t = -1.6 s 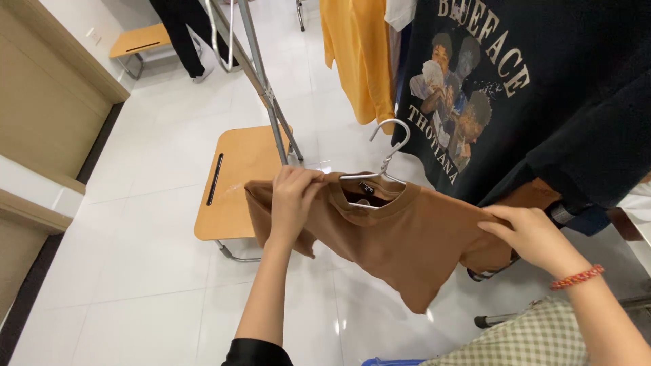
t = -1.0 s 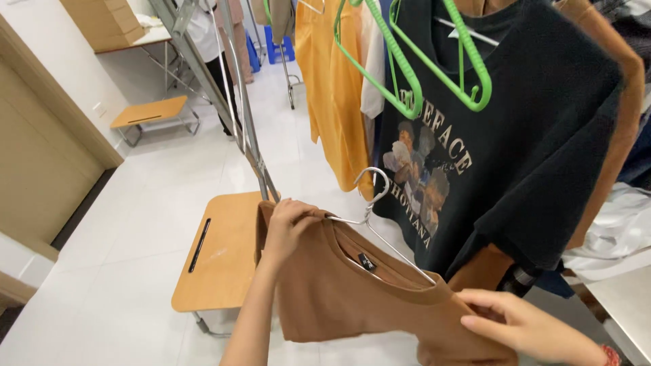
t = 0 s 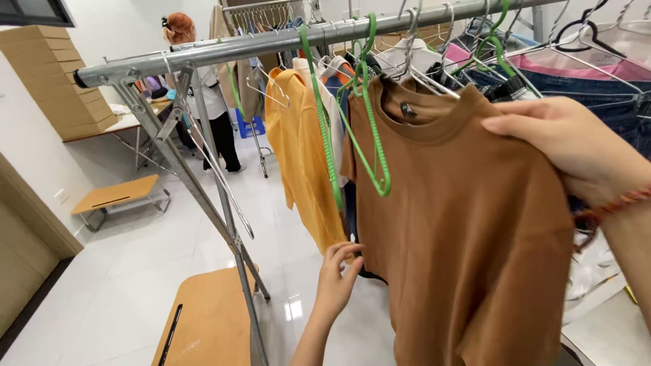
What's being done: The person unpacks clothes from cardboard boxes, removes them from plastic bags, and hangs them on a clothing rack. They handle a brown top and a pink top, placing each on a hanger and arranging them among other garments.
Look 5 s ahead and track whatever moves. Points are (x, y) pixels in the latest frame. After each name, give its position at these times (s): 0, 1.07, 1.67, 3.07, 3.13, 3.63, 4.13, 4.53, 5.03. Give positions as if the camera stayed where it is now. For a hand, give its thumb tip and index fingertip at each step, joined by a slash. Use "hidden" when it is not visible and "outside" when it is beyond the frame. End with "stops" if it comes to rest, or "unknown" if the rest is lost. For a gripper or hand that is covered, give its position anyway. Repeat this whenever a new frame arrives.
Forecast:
brown t-shirt: (453, 224) (473, 253) (600, 274) stops
left hand: (362, 261)/(365, 251) outside outside outside outside outside outside outside outside
right hand: (485, 130)/(467, 122) outside/(512, 343) unknown

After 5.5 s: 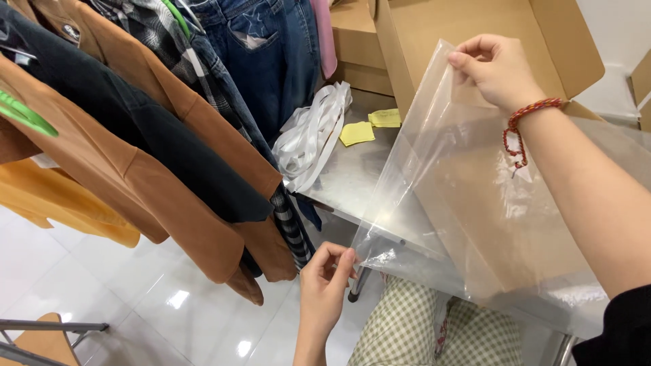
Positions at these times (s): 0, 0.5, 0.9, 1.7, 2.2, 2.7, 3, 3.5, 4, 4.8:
clear plastic zip bag: (488, 198) (478, 220) (465, 230) (476, 229) (455, 221) (387, 169) (388, 147) (377, 151) (430, 162) (615, 115)
left hand: (351, 251)/(353, 264) (367, 104)/(352, 93) (337, 118)/(342, 120) (482, 89)/(484, 80) (488, 70)/(467, 77) (303, 11)/(304, 31) (289, 2)/(291, 21) (211, 58)/(210, 65) (297, 87)/(303, 61) outside
right hand: (450, 57)/(455, 62) (382, 98)/(376, 91) (624, 97)/(629, 92) (559, 90)/(534, 102) (488, 77)/(475, 101) (566, 124)/(552, 141) (493, 205)/(480, 189) (522, 130)/(513, 160) outside/(574, 48) outside

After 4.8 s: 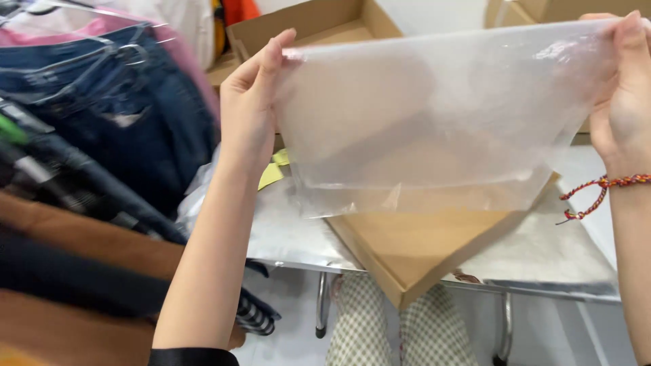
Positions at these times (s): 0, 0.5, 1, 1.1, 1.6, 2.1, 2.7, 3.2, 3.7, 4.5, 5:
clear plastic zip bag: (437, 122) (534, 162) outside outside outside outside outside outside outside outside outside
left hand: (276, 45)/(293, 34) (433, 109)/(444, 103) (557, 161)/(547, 162) (584, 160)/(571, 167) (611, 108)/(611, 112) (577, 221)/(591, 212) (555, 219)/(590, 214) (565, 221)/(592, 215) outside outside (626, 169)/(627, 160)
right hand: (633, 18)/(596, 27) outside/(637, 178) outside outside outside outside outside (639, 211)/outside (643, 237)/outside (636, 215)/outside (638, 211)/outside

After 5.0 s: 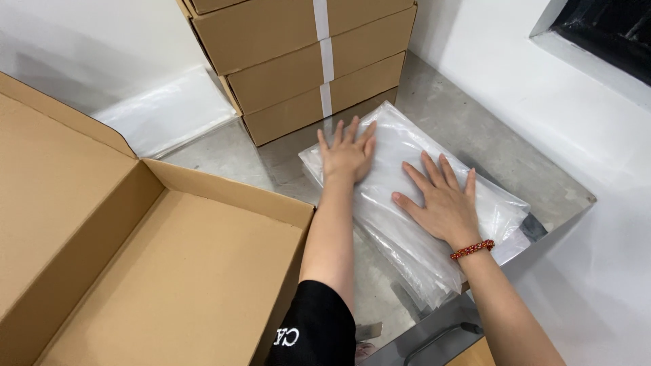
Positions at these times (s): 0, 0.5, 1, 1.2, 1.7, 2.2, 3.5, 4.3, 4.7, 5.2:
clear plastic zip bag: (412, 198) (412, 199) (412, 195) (411, 198) (413, 204) (411, 205) outside stops
plain cardboard box with hinged lid: (97, 259) (97, 259) (97, 259) (97, 259) (97, 259) (97, 259) (181, 213) (213, 177) (236, 185) (236, 213)
left hand: (375, 138)/(375, 124) (424, 154)/(425, 142) (374, 129)/(370, 124) (391, 140)/(385, 126) (418, 212)/(402, 190) (411, 206)/(394, 181) outside outside outside outside
right hand: (392, 192)/(404, 167) (392, 192)/(409, 172) (392, 193)/(406, 168) (392, 196)/(405, 169) (408, 192)/(410, 170) (472, 227)/(476, 195) (270, 196)/(270, 194) (277, 224)/(282, 217) (233, 212)/(259, 123) (273, 186)/(262, 179)

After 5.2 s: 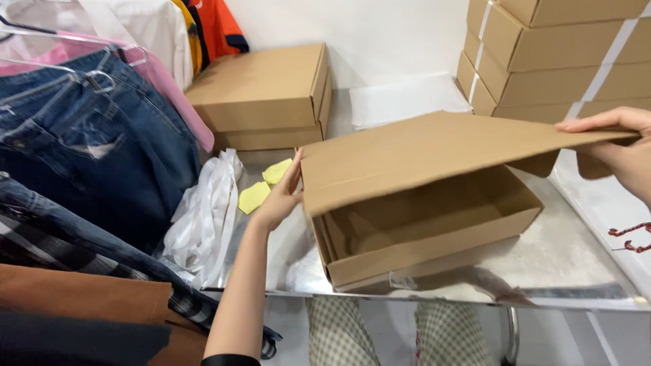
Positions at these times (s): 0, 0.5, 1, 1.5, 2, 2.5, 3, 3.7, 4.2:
plain cardboard box with hinged lid: (422, 188) (411, 194) (443, 178) (465, 108) (465, 105) (463, 105) (465, 110) (462, 134) (406, 83)
left hand: (310, 196)/(301, 150) (318, 212)/(304, 188) (295, 178)/(316, 152) (287, 79)/(308, 58) (279, 90)/(295, 65) (281, 78)/(298, 58) (277, 76)/(314, 63) (331, 140)/(301, 98) (256, 117)/(218, 95)
right hand: (573, 136)/(568, 129) (545, 229)/(539, 223) (598, 197)/(582, 156) outside outside outside outside (638, 116)/outside unknown

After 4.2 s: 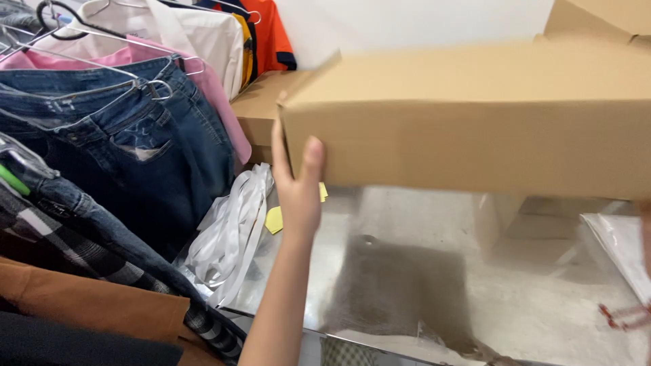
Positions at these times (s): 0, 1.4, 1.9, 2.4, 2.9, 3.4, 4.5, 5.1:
plain cardboard box with hinged lid: (468, 122) (308, 81) stops
cardboard box tied with white ribbon: (605, 18) (605, 18) (605, 18) (605, 18) (605, 18) (605, 18) (605, 18) outside
left hand: (319, 141)/(282, 112) (326, 136)/(288, 108) (324, 145)/(296, 111) (400, 166)/(394, 146) (408, 162)/(406, 152) (446, 176)/(443, 168) (451, 203)/(443, 179) (453, 201)/(445, 186)

